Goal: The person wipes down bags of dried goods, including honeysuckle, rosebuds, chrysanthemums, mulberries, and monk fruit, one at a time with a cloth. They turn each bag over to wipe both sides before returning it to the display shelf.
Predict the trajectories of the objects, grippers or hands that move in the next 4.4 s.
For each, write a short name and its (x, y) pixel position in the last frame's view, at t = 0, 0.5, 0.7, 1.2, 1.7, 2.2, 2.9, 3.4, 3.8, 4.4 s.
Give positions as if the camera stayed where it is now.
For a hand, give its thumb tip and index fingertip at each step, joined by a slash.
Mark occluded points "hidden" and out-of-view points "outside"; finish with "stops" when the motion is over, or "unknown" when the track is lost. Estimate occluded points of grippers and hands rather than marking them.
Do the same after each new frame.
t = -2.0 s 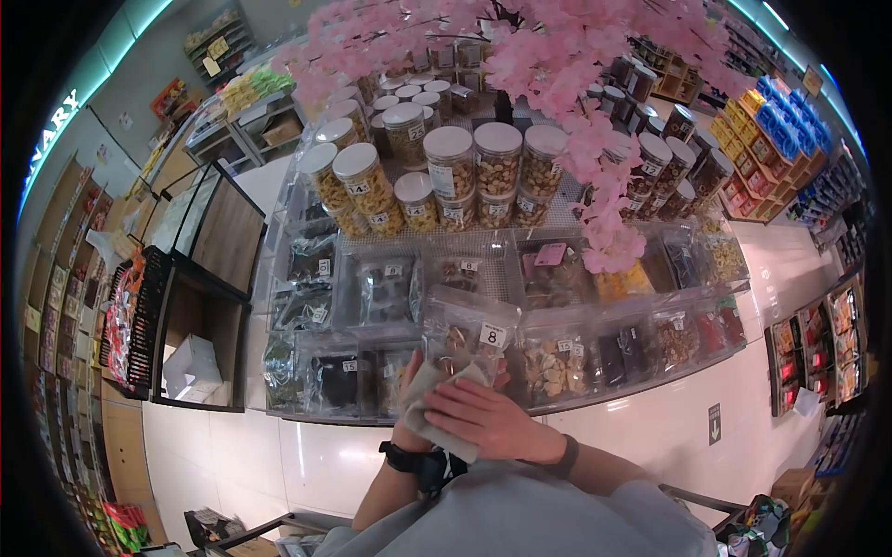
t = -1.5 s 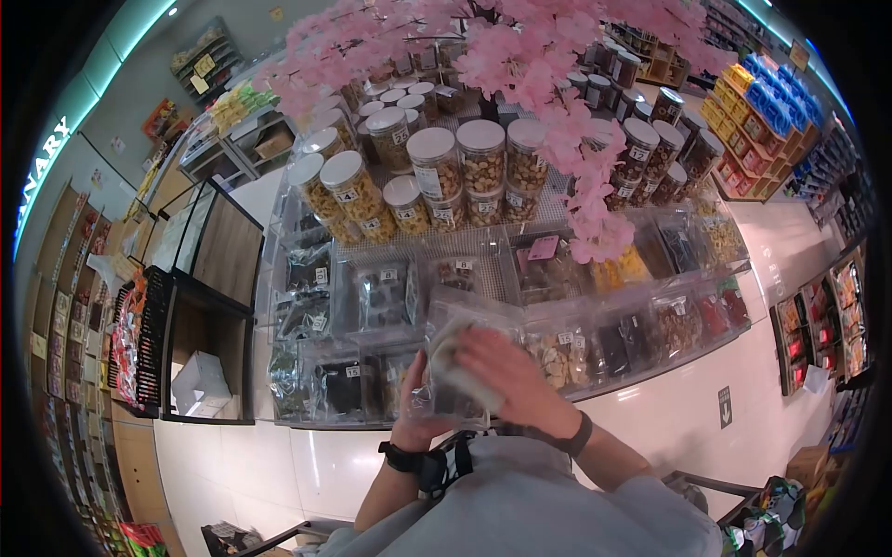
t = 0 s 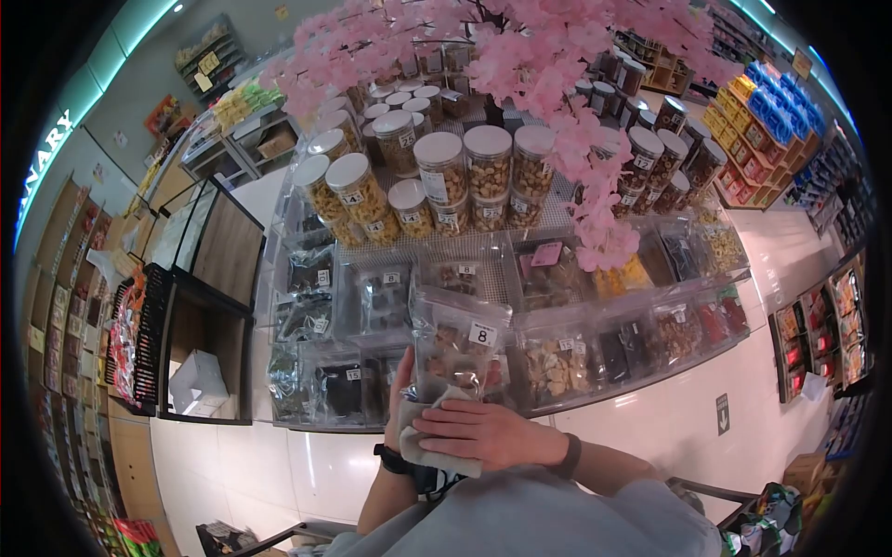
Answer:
folded pale gray cloth: (435, 432) (447, 397) (457, 362) (439, 378) (435, 413) (512, 355) (456, 398) (446, 418) (455, 387) (482, 343)
clear bag of brown dried fruit: (454, 355) (452, 356) (462, 358) (460, 360) (458, 355) (445, 380) (441, 352) (463, 377) (472, 376) (463, 376)
left hand: (411, 348)/(470, 343) (405, 356)/(443, 344) (416, 377)/(430, 351) (410, 372)/(425, 353) (424, 371)/(435, 341) (437, 381)/(462, 367) (387, 358)/(446, 352) (422, 366)/(457, 361) (435, 389)/(457, 364) (419, 365)/(450, 353)
right hand: (462, 440)/(431, 418) (479, 421)/(445, 396) (479, 393)/(456, 355) (457, 406)/(431, 375) (469, 431)/(432, 406) (511, 367)/(502, 338) (484, 417)/(456, 387) (488, 445)/(442, 435) (493, 408)/(449, 390) (492, 375)/(477, 333)

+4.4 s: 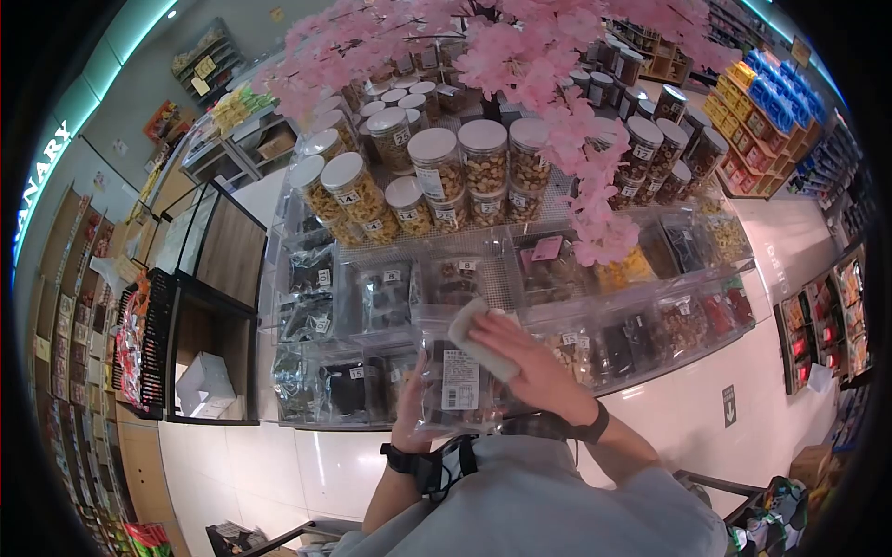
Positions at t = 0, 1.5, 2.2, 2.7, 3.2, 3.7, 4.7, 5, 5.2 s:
folded pale gray cloth: (479, 341) (503, 342) (516, 340) (497, 293) (501, 294) (463, 304) (378, 293) (371, 307) (376, 360)
clear bag of brown dried fruit: (461, 375) (466, 363) (454, 305) (465, 279) stops
clear bag of dark round dried fruit: (385, 297) (385, 297) (385, 297) (385, 297) (385, 297) (385, 297) (373, 297) (349, 302) (348, 356)
left hand: (418, 364)/(448, 352) (450, 367)/(453, 336) (443, 338)/(417, 310) (459, 291)/(443, 256) (466, 315)/(470, 297) (418, 307)/(418, 291) (360, 295)/(349, 276) (319, 302)/(342, 296) (317, 338)/(367, 336)
right hand: (490, 373)/(474, 331) (504, 342)/(492, 320) (529, 327)/(516, 319) (503, 283)/(494, 277) (514, 283)/(503, 277) (474, 295)/(465, 290) (376, 286)/(376, 279) (375, 302)/(375, 292) (384, 350)/(379, 338)

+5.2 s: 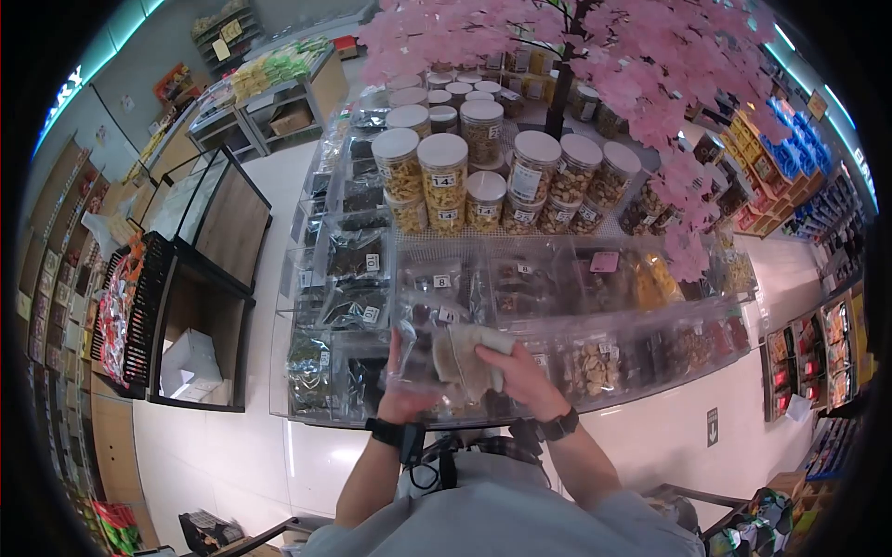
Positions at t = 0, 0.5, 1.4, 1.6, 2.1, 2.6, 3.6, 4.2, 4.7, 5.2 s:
folded pale gray cloth: (468, 356) (466, 434) (518, 409) (509, 388) (439, 447) (410, 424) (372, 411) (415, 396) (440, 359) (465, 377)
clear bag of dark round dried fruit: (425, 351) (484, 369) (511, 383) (503, 391) (467, 379) (422, 379) (420, 382) (405, 373) (424, 378) (421, 384)
left hand: (395, 328)/(448, 330) (434, 366)/(502, 359) (511, 414)/(514, 386) (468, 392)/(496, 380) (418, 372)/(474, 365) (378, 373)/(418, 371) (372, 398)/(397, 372) (358, 367)/(409, 364) (379, 369)/(426, 364) (399, 380)/(424, 363)
right hand: (482, 345)/(471, 333) (487, 456)/(458, 443) (539, 433)/(520, 410) (532, 419)/(511, 389) (467, 459)/(430, 446) (432, 443)/(396, 424) (400, 433)/(363, 408) (440, 429)/(400, 403) (451, 392)/(436, 349) (462, 389)/(455, 361)

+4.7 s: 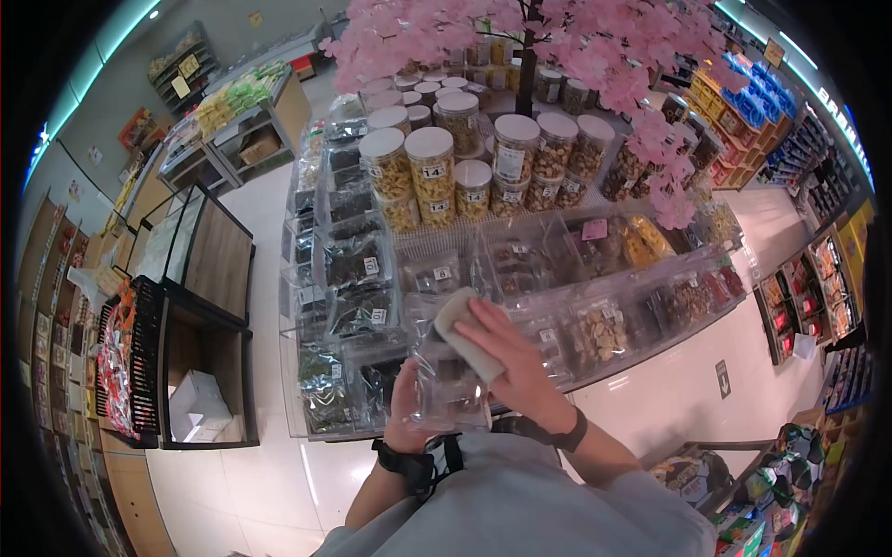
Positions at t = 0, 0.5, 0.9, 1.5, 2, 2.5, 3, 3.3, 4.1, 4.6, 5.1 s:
folded pale gray cloth: (467, 334) (491, 351) (495, 356) (441, 419) (438, 423) (453, 350) (442, 355) (422, 389) (463, 377) (462, 337) (462, 291)
clear bag of dark round dried fruit: (449, 362) (447, 369) (444, 356) (456, 372) (449, 368) (442, 378) (438, 381) (394, 364) (383, 340) (433, 293) (438, 270)
left hand: (406, 358)/(449, 348) (425, 367)/(446, 347) (420, 367)/(437, 341) (412, 369)/(449, 355) (408, 361)/(448, 359) (403, 362)/(440, 355) (396, 362)/(431, 348) (361, 373)/(401, 360) (374, 360)/(376, 349) (416, 320)/(411, 304) (430, 303)/(411, 279)
right hand: (481, 366)/(462, 324) (490, 363)/(478, 337) (503, 369)/(492, 331) (469, 433)/(433, 418) (464, 437)/(431, 429) (474, 396)/(435, 382) (458, 395)/(424, 370) (447, 413)/(409, 397) (470, 383)/(456, 359) (472, 328)/(462, 318) (467, 285)/(457, 280)

